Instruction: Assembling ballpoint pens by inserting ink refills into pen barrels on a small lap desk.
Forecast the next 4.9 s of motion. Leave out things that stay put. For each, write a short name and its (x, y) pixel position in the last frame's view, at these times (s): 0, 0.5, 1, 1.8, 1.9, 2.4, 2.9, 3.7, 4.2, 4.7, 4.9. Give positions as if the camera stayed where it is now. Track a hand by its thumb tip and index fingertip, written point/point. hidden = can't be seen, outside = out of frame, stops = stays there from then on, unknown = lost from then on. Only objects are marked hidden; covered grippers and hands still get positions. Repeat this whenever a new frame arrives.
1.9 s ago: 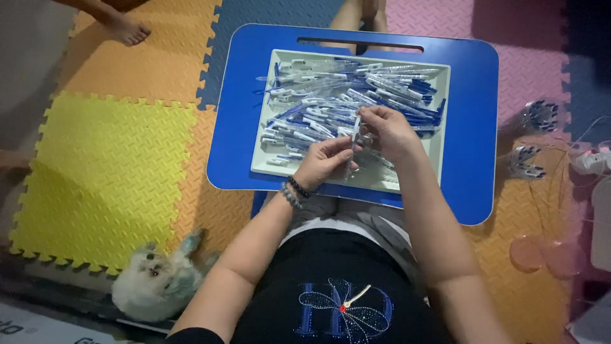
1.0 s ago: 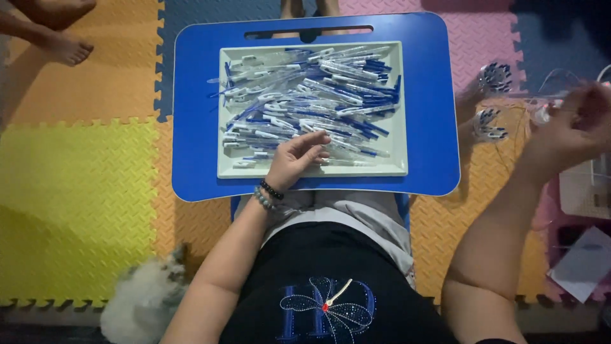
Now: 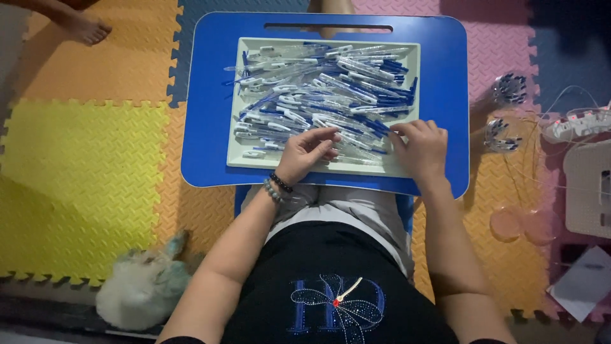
clear and white pen barrel: hidden hidden (354, 110) (328, 123) (329, 126) (336, 129) (338, 126) (338, 125) (338, 132) stops
right hand: (389, 133)/(392, 130) (351, 112)/(350, 117) (346, 100)/(348, 101) (329, 124)/(331, 115) (343, 114)/(343, 99) (353, 82)/(354, 82) (346, 85)/(348, 84) (347, 79)/(346, 83) (283, 93)/(283, 87) (282, 95)/(284, 89) (280, 88)/(283, 83)

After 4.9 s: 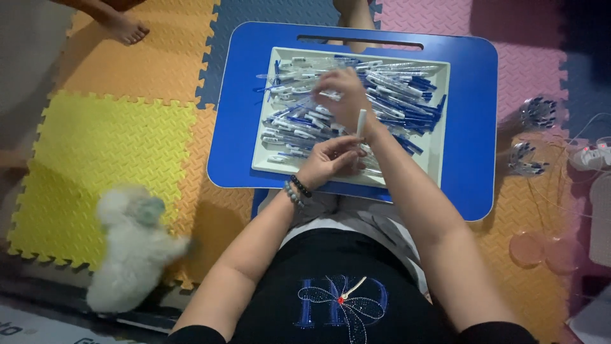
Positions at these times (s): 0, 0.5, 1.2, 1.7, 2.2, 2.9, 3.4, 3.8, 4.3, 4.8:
thin blue ink refill: (307, 98) (408, 63) (378, 89) hidden hidden hidden hidden hidden hidden hidden
blue pen plunger: hidden hidden hidden hidden (417, 147) (401, 126) (390, 93) (382, 93) (378, 99) (375, 100)
right hand: (309, 97)/(313, 93) (409, 58)/(433, 31) (378, 80)/(388, 55) (398, 82)/(395, 86) (421, 152)/(421, 147) (402, 120)/(400, 111) (397, 81)/(406, 71) (388, 76)/(399, 71) (379, 86)/(384, 78) (378, 87)/(380, 82)

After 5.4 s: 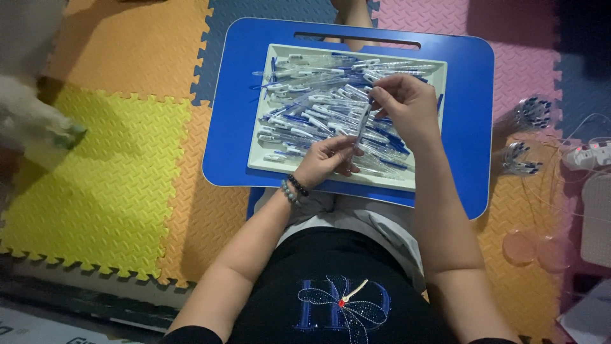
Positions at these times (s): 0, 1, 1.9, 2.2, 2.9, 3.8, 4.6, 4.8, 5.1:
clear and white pen barrel: (360, 136) (359, 134) (435, 75) (576, 107) (531, 146) hidden hidden hidden hidden
clear and white pen barrel: hidden hidden hidden hidden hidden hidden hidden (370, 144) (350, 156)
right hand: (376, 91)/(376, 85) (373, 100)/(372, 97) (475, 66)/(483, 57) (610, 110)/outside (540, 137)/(553, 131) (381, 116)/(384, 113) (368, 122)/(371, 116) (382, 142)/(386, 134) (355, 168)/(359, 160)

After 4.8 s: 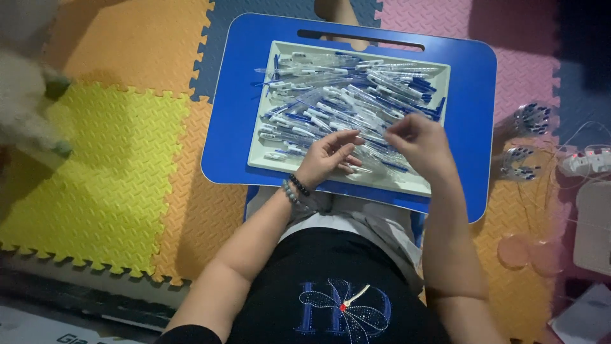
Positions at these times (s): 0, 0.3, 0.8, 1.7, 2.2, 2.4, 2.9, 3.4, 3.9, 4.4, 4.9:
clear and white pen barrel: (374, 143) (354, 156) (359, 142) (362, 143) (349, 136) (347, 144) (356, 120) (354, 127) (366, 134) stops
thin blue ink refill: hidden hidden hidden hidden hidden hidden hidden (373, 69) (412, 63) (401, 72) (378, 100)
left hand: (351, 146)/(357, 130) (351, 147)/(355, 138) (358, 157)/(361, 147) (359, 162)/(361, 149) (353, 147)/(359, 141) (352, 143)/(357, 139) (349, 152)/(351, 144) (352, 154)/(356, 126) (357, 159)/(366, 134) stops
right hand: (386, 142)/(391, 134) (358, 168)/(363, 160) (378, 106)/(385, 96) (371, 117)/(372, 115) (375, 111)/(377, 111) (334, 102)/(339, 102) (313, 102)/(310, 97) (367, 56)/(370, 47) (414, 54)/(436, 33) (406, 61)/(425, 36) (384, 83)/(390, 65)

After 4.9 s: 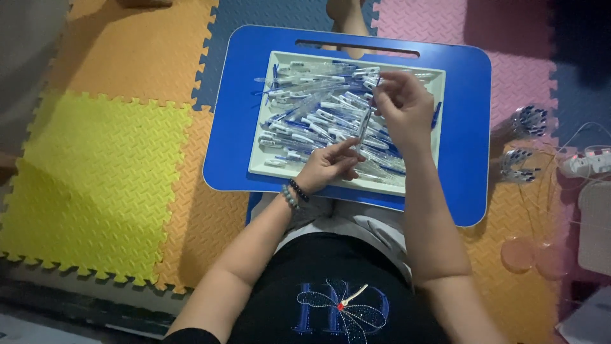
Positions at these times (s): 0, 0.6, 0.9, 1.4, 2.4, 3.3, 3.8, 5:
blue pen plunger: hidden hidden hidden hidden (404, 104) (383, 96) (381, 99) (378, 105)
right hand: (376, 90)/(380, 72) (373, 104)/(374, 100) (376, 109)/(378, 107) (456, 112)/(456, 109) (408, 101)/(413, 78) (387, 91)/(392, 77) (383, 96)/(385, 81) (380, 96)/(380, 88)

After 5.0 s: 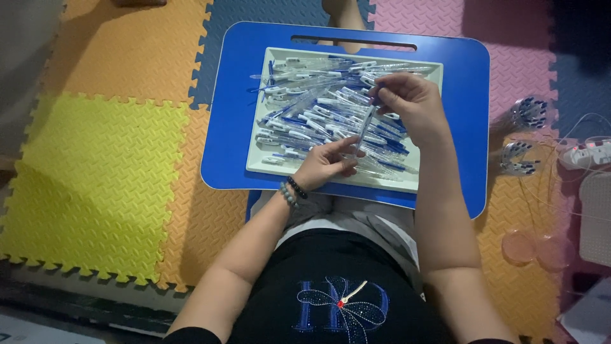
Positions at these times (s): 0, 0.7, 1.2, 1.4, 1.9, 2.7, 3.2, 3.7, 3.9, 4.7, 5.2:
clear and white pen barrel: (363, 133) (362, 134) (361, 134) (362, 134) (361, 132) (360, 133) (360, 133) (360, 134) (361, 135) (383, 131) hidden
right hand: (379, 89)/(378, 81) (375, 93)/(385, 85) (375, 94)/(383, 84) (375, 96)/(382, 85) (374, 98)/(379, 92) (373, 97)/(373, 98) (372, 99)/(372, 99) (371, 100)/(369, 100) (370, 101)/(372, 102) (402, 110)/(411, 99) (607, 139)/(610, 140)

